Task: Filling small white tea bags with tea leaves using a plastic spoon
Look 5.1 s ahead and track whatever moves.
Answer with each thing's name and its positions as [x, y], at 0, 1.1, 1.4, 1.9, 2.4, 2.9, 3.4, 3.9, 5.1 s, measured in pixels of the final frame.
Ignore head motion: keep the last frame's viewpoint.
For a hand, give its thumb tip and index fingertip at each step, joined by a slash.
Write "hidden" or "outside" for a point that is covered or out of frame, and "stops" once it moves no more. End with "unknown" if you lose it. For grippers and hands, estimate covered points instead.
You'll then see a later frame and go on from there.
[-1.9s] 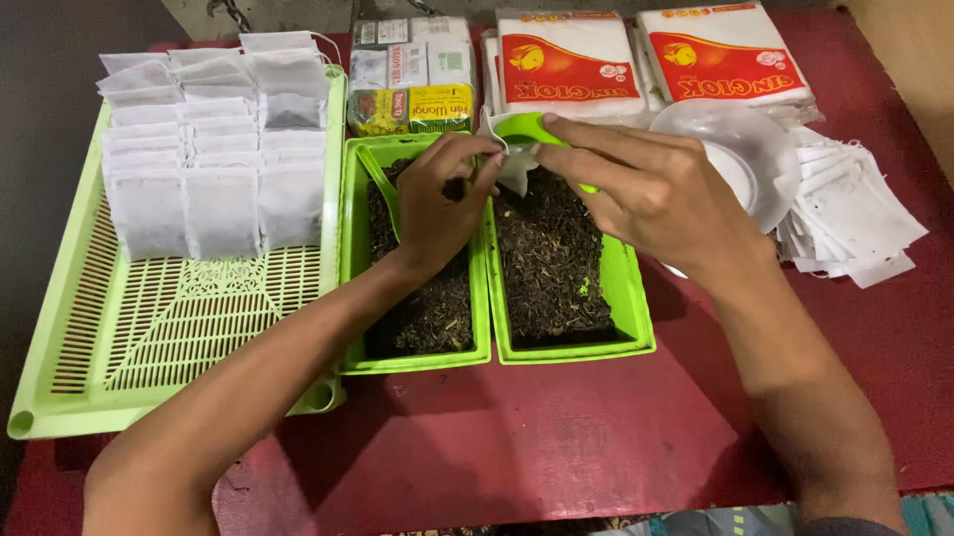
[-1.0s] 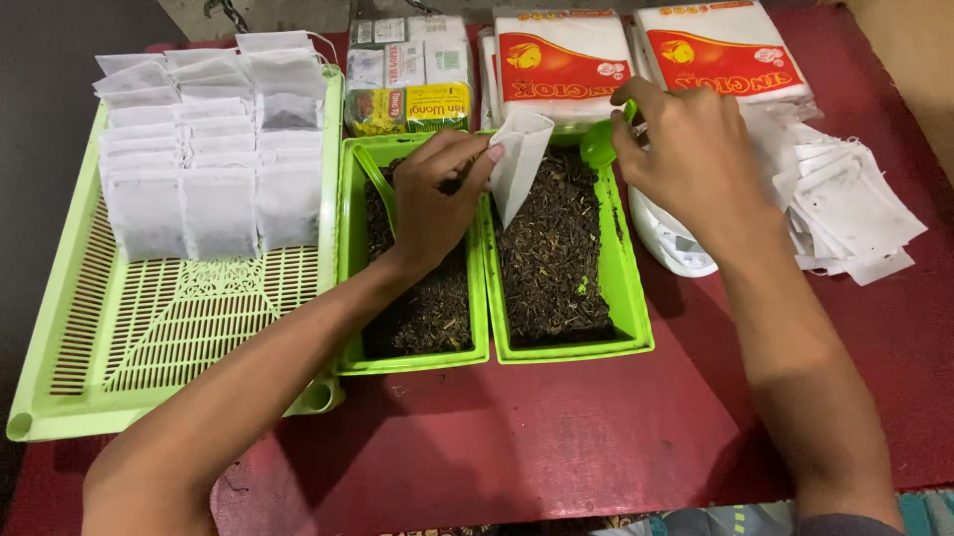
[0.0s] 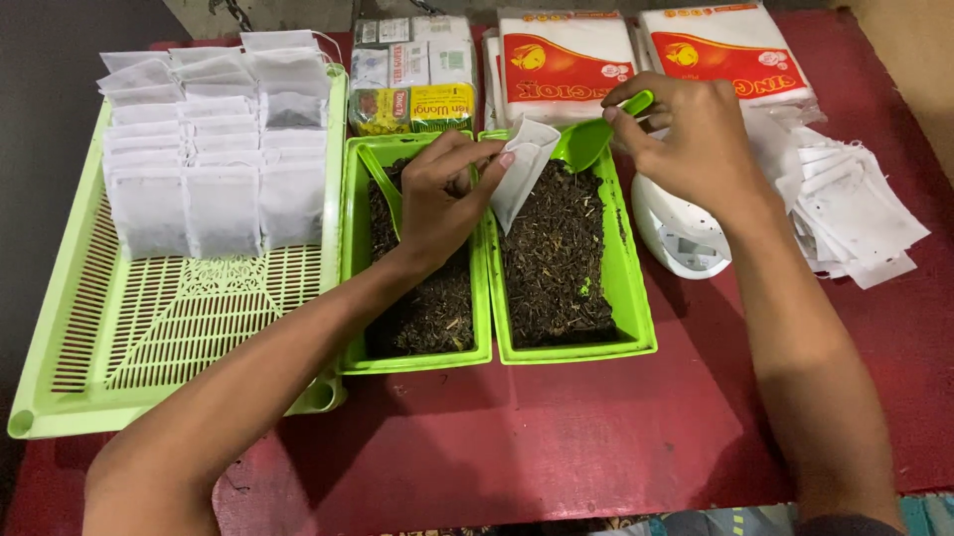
green plastic spoon: [599, 134] [638, 122] [624, 149] [580, 170] [575, 172] [559, 190] [563, 195] hidden [624, 165]
small white tea bag: [522, 170] [527, 175] [537, 199] [542, 199] [524, 193] [520, 190] [517, 187] [519, 174] [523, 165]
left hand: [507, 158]/[509, 141] [513, 166]/[517, 148] [530, 199]/[535, 179] [531, 210]/[544, 198] [521, 185]/[527, 176] [517, 182]/[514, 174] [517, 184]/[510, 185] [518, 185]/[515, 175] [499, 160]/[500, 156]
right hand: [614, 117]/[609, 113] [671, 71]/[669, 70] [657, 95]/[645, 94] [572, 146]/[580, 136] [544, 175]/[545, 165] [535, 180]/[531, 178] [536, 185]/[526, 179] [542, 174]/[535, 173] [635, 139]/[632, 120]

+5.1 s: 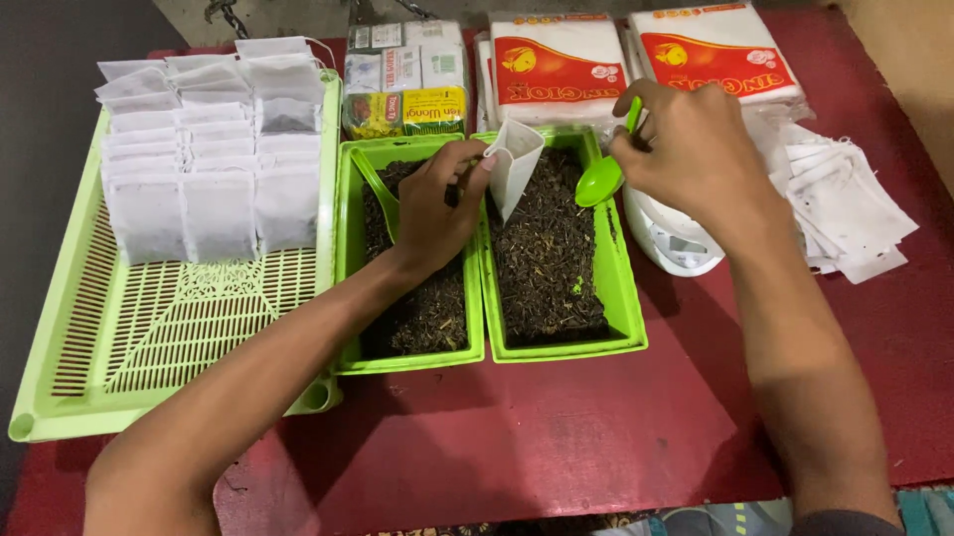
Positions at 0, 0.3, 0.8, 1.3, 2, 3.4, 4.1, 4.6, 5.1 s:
green plastic spoon: [613, 164] [599, 160] [558, 170] [588, 137] [592, 159] [599, 139] stops
right hand: [622, 138]/[620, 119] [609, 132]/[608, 116] [568, 157]/[562, 140] [598, 123]/[597, 113] [607, 144]/[615, 117] [619, 111]/[621, 100] [612, 108]/[609, 101] [614, 115]/[609, 106] [613, 118]/[609, 107]

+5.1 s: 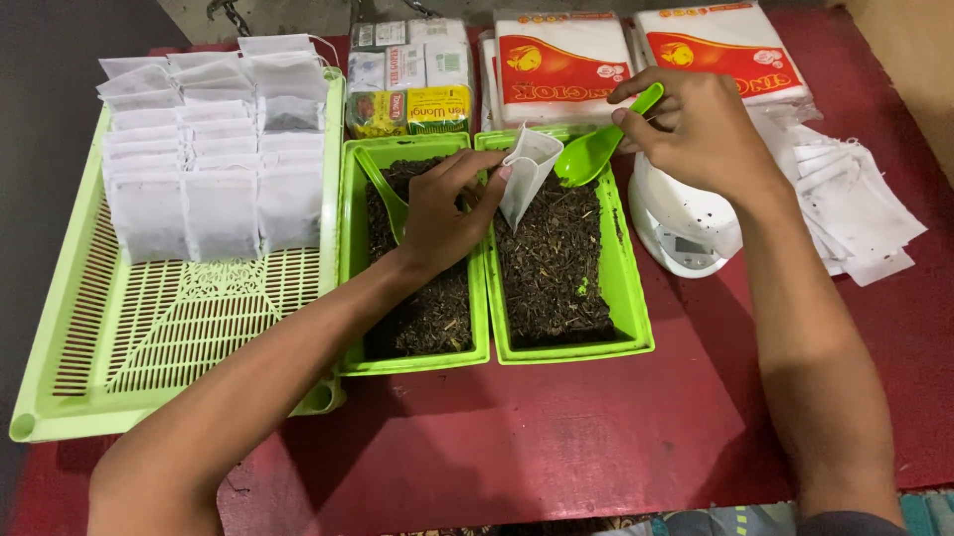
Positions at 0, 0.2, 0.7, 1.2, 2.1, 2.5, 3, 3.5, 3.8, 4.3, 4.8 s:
green plastic spoon: [602, 144] [601, 140] [606, 143] [605, 149] [598, 153] [604, 151] [600, 152] [599, 153] [602, 149] [616, 135] [633, 123]
right hand: [620, 117]/[617, 107] [619, 108]/[618, 103] [625, 119]/[619, 110] [623, 119]/[618, 108] [607, 125]/[609, 118] [622, 121]/[616, 114] [613, 122]/[611, 119] [609, 123]/[609, 119] [615, 120]/[612, 114] [635, 104]/[635, 93] [653, 86]/[659, 76]

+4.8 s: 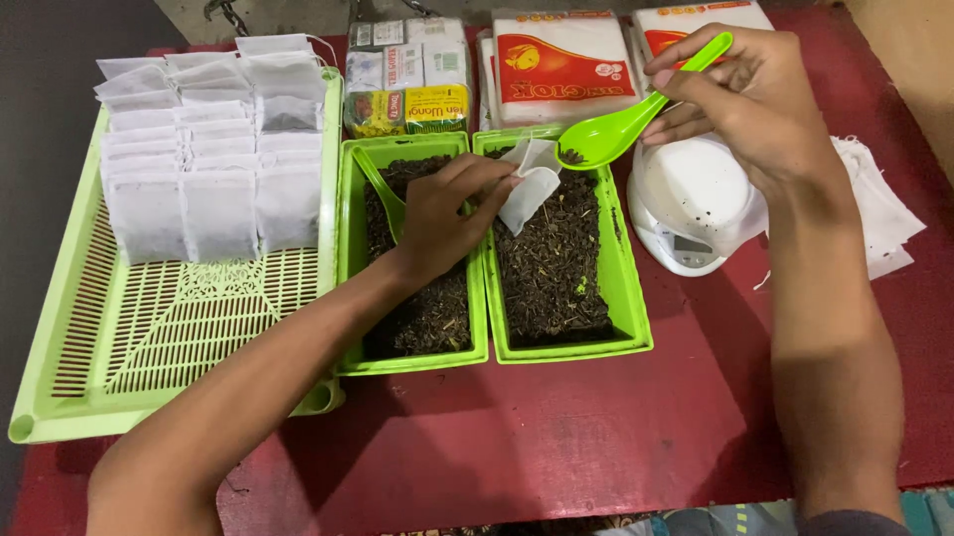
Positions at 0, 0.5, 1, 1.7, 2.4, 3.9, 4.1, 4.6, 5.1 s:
green plastic spoon: [629, 122] [609, 130] [580, 143] [570, 154] [561, 171] [584, 273] stops
small white tea bag: [528, 185] [529, 190] [527, 192] [524, 190] [516, 180] [510, 174] [523, 153] [524, 119] [523, 113]
left hand: [515, 182]/[517, 175] [524, 192]/[520, 182] [525, 191]/[521, 186] [520, 187]/[517, 184] [513, 182]/[513, 173] [490, 146]/[502, 139] [465, 132]/[475, 113] [510, 166]/[506, 154] [504, 159]/[498, 159]
right hand: [649, 84]/[655, 75] [632, 92]/[633, 90] [598, 117]/[601, 110] [552, 151]/[556, 145] [546, 170]/[543, 165] [538, 195]/[535, 168] [547, 160]/[538, 151] [535, 157]/[528, 125] [532, 167]/[518, 143]

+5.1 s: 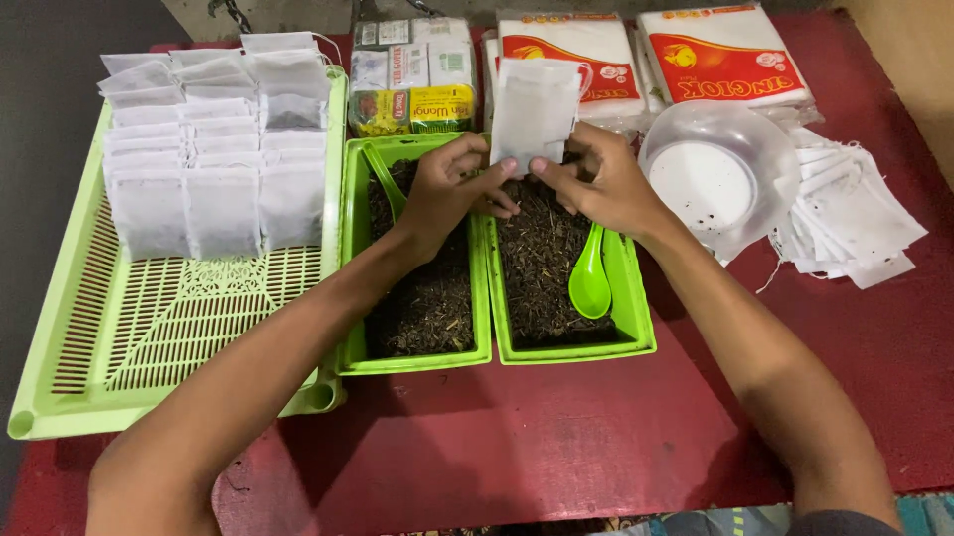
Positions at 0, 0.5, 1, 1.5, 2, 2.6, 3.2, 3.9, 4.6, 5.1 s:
small white tea bag: [532, 116] [526, 113] [525, 116] [536, 123] [540, 153] [543, 155] [532, 124] [527, 154] [523, 159] [522, 165]
left hand: [513, 162]/[506, 161] [504, 151]/[502, 148] [516, 166]/[511, 161] [520, 179]/[515, 155] [515, 181]/[508, 162] [514, 176]/[515, 153] [515, 172]/[507, 166] [520, 174]/[505, 174] [517, 183]/[512, 165] [513, 192]/[514, 170]
right hand: [540, 170]/[526, 146] [531, 169]/[529, 147] [537, 169]/[529, 152] [549, 164]/[532, 151] [544, 169]/[523, 154] [543, 173]/[526, 166] [542, 161]/[528, 150] [529, 193]/[522, 155] [530, 196]/[522, 165] [528, 197]/[528, 158]

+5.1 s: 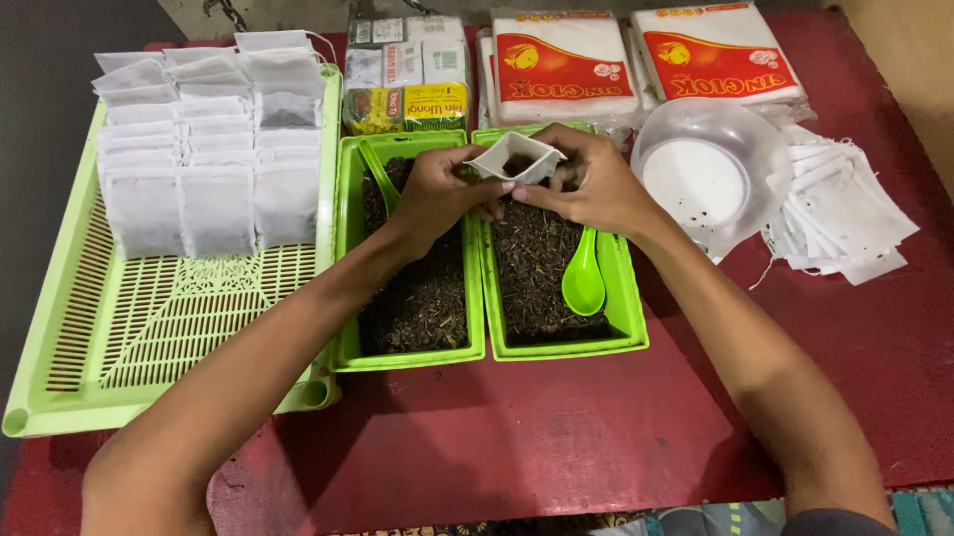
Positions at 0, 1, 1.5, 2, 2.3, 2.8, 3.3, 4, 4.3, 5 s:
small white tea bag: [516, 161] [524, 121] [522, 124] [506, 144] [511, 141] [508, 160] [510, 157] [510, 137] [512, 149] [523, 155]
left hand: [507, 188]/[509, 166] [513, 169]/[508, 170] [513, 167]/[511, 152] [508, 171]/[506, 160] [505, 169]/[504, 157] [508, 176]/[506, 161] [507, 166]/[507, 162] [512, 182]/[509, 163] [513, 188]/[509, 164] [515, 191]/[512, 155]
right hand: [521, 193]/[521, 154] [537, 166]/[522, 156] [533, 175]/[515, 155] [522, 186]/[520, 159] [526, 182]/[520, 156] [527, 180]/[527, 165] [535, 165]/[528, 176] [534, 165]/[516, 158] [528, 177]/[520, 169] [523, 171]/[529, 186]

